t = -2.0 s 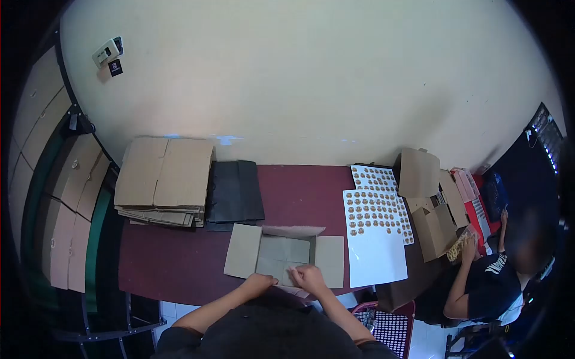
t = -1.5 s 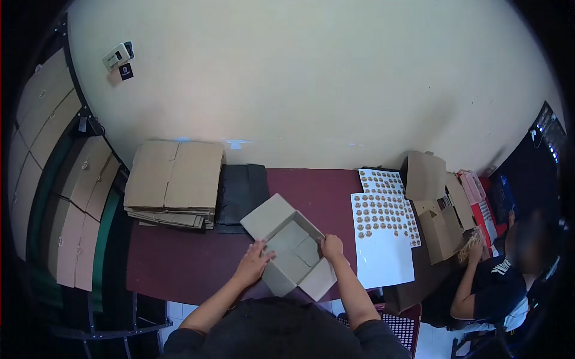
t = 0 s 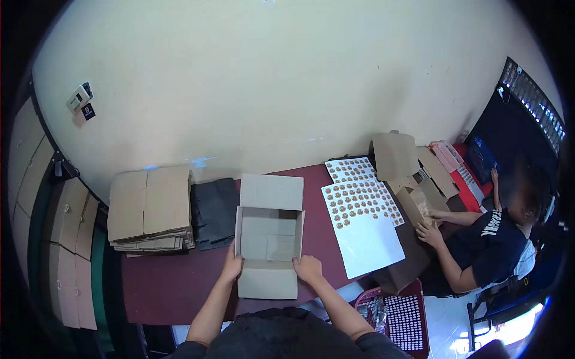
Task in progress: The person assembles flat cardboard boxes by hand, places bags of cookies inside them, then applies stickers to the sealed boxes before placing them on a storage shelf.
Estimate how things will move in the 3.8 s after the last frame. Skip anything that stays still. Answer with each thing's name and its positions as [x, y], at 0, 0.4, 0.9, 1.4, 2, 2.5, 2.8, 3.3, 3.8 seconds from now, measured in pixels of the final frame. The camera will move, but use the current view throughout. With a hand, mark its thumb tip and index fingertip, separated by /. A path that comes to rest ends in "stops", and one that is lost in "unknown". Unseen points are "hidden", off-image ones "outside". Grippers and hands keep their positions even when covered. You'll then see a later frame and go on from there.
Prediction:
open brown cardboard box: [269, 236] [267, 251] [256, 264] [257, 256] [271, 248] stops
left hand: [241, 256]/[238, 242] [230, 248]/[237, 230] [229, 242]/[247, 230] [253, 250]/[251, 231] [235, 276]/[220, 265] [258, 273]/[235, 256] [251, 271]/[239, 250] [248, 271]/[239, 247] [246, 266]/[237, 251]
right hand: [292, 260]/[302, 266] [287, 268]/[295, 281] [288, 261]/[293, 256] [281, 261]/[289, 259] [281, 275]/[279, 278] [298, 250]/[303, 242] [298, 261]/[300, 252] [297, 264]/[297, 257] [295, 266]/[299, 256]

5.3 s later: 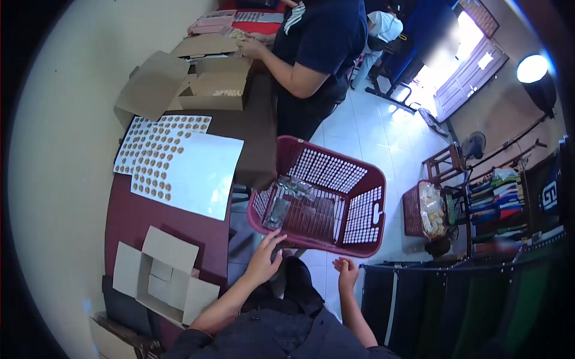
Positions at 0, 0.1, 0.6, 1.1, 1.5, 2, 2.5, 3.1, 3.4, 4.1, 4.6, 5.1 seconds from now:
clear bag of dark cookies: [277, 213] [277, 213] [274, 207] [273, 214] [265, 207] [246, 189] [168, 305] [159, 334] [146, 331] [145, 325] [150, 324] [153, 323]
left hand: [280, 252]/[283, 236] [284, 243]/[287, 228] [290, 204]/[282, 207] [292, 204]/[289, 207] [312, 198]/[308, 198] [255, 199]/[230, 190] [181, 321]/[159, 316] [163, 347]/[159, 341] [147, 346]/[144, 339] [147, 342]/[144, 332] [160, 336]/[146, 332] [161, 338]/[149, 331]
right hand: [344, 260]/[339, 260] [344, 253]/[339, 253] [308, 205]/[308, 205] [277, 218]/[281, 203] [303, 210]/[304, 200] [286, 198]/[282, 185] [181, 313]/[172, 301] [161, 341]/[162, 337] [147, 336]/[147, 333] [149, 332]/[150, 328] [145, 326]/[147, 324] [155, 334]/[156, 328]

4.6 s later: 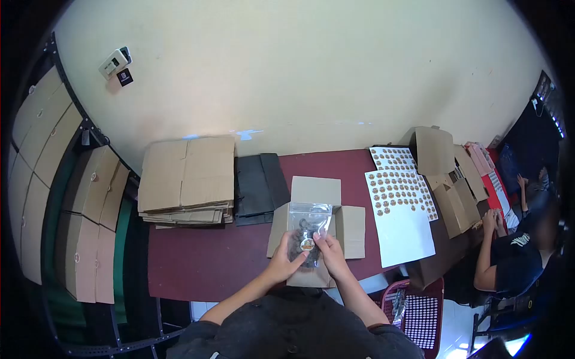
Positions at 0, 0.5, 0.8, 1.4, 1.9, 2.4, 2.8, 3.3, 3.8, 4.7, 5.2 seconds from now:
clear bag of dark cookies: [307, 235] [309, 239] [309, 240] [299, 240] [302, 245] [309, 239] [302, 237] [305, 240] [304, 242] [300, 239] [306, 250]
left hand: [309, 251]/[300, 233] [303, 251]/[299, 236] [304, 255]/[297, 237] [299, 258]/[289, 238] [301, 258]/[293, 241] [310, 256]/[305, 238] [304, 255]/[296, 235] [306, 259]/[299, 237] [305, 259]/[299, 240] [304, 260]/[297, 237] [303, 264]/[299, 242]
right hand: [315, 235]/[309, 234] [309, 246]/[308, 243] [307, 247]/[306, 243] [300, 244]/[298, 238] [305, 246]/[302, 243] [313, 241]/[308, 236] [308, 240]/[303, 236] [305, 247]/[303, 241] [307, 246]/[302, 240] [305, 242]/[302, 238] [315, 238]/[313, 233]

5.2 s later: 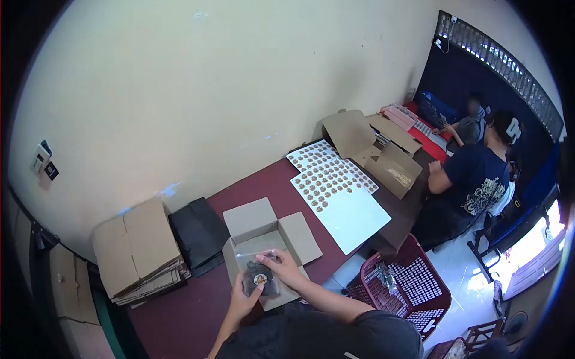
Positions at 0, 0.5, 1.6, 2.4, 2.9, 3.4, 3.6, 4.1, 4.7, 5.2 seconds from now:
clear bag of dark cookies: [258, 273] [258, 289] [267, 295] [265, 294] [260, 296] [261, 280] [260, 280] [264, 281] [233, 256] [255, 260]
left hand: [262, 286]/[249, 269] [237, 281]/[239, 278] [254, 283]/[249, 278] [250, 285]/[243, 284] [234, 283]/[235, 287] [243, 276]/[240, 277] [243, 277]/[242, 279] [241, 281]/[248, 282] [259, 270]/[244, 259] [263, 267]/[258, 260]
right hand: [260, 259]/[256, 256] [259, 275]/[253, 278] [260, 278]/[260, 277] [264, 282]/[258, 284] [263, 280]/[254, 287] [257, 274]/[252, 269] [258, 270]/[253, 269] [268, 265]/[259, 273] [249, 264]/[237, 258] [257, 254]/[261, 238]

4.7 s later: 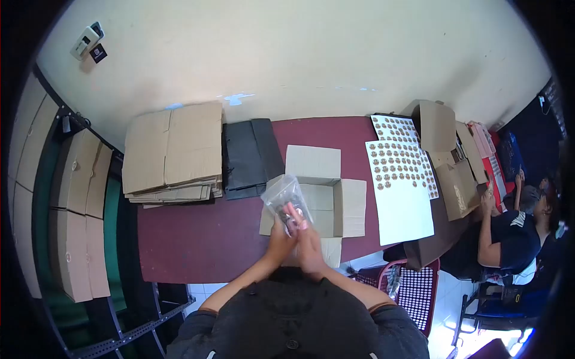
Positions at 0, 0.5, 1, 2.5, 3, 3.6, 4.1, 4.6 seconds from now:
clear bag of dark cookies: [287, 206] [305, 217] [297, 210] [284, 206] stops
clear bag of dark cookies: [394, 282] [394, 282] [394, 282] [394, 282] [394, 282] [390, 301] [428, 281] [383, 254]
left hand: [303, 228]/[292, 209] [306, 225]/[303, 213] [294, 237]/[285, 212] [403, 305]/[419, 289] [394, 288]/[402, 272] [383, 301]/[386, 294] [415, 284]/[415, 284] [374, 269]/[372, 256]
right hand: [302, 223]/[290, 208] [308, 209]/[318, 193] [300, 216]/[310, 200] [386, 320]/[384, 318] [386, 305]/[384, 303] [393, 308]/[390, 306] [430, 288]/[432, 281] [383, 273]/[387, 259]

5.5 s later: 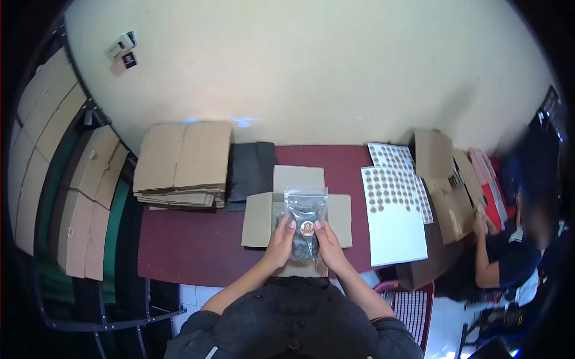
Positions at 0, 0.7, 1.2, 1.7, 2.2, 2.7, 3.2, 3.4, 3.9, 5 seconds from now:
clear bag of dark cookies: [305, 223] [285, 194] [295, 204] [305, 213] [310, 223] [315, 227] [315, 230] [320, 234] [312, 245] [299, 235]
left hand: [295, 223]/[293, 211] [274, 194]/[269, 184] [289, 204]/[284, 194] [305, 229]/[295, 205] [310, 238]/[299, 210] [317, 240]/[304, 207] [317, 244]/[307, 209] [321, 251]/[314, 214] [305, 235]/[304, 234] [299, 245]/[295, 231]
right hand: [315, 226]/[311, 219] [293, 195]/[287, 193] [302, 204]/[295, 203] [310, 210]/[305, 214] [312, 223]/[307, 225] [321, 223]/[314, 225] [328, 223]/[319, 224] [337, 221]/[336, 211] [322, 236]/[317, 233] [304, 219]/[317, 206]

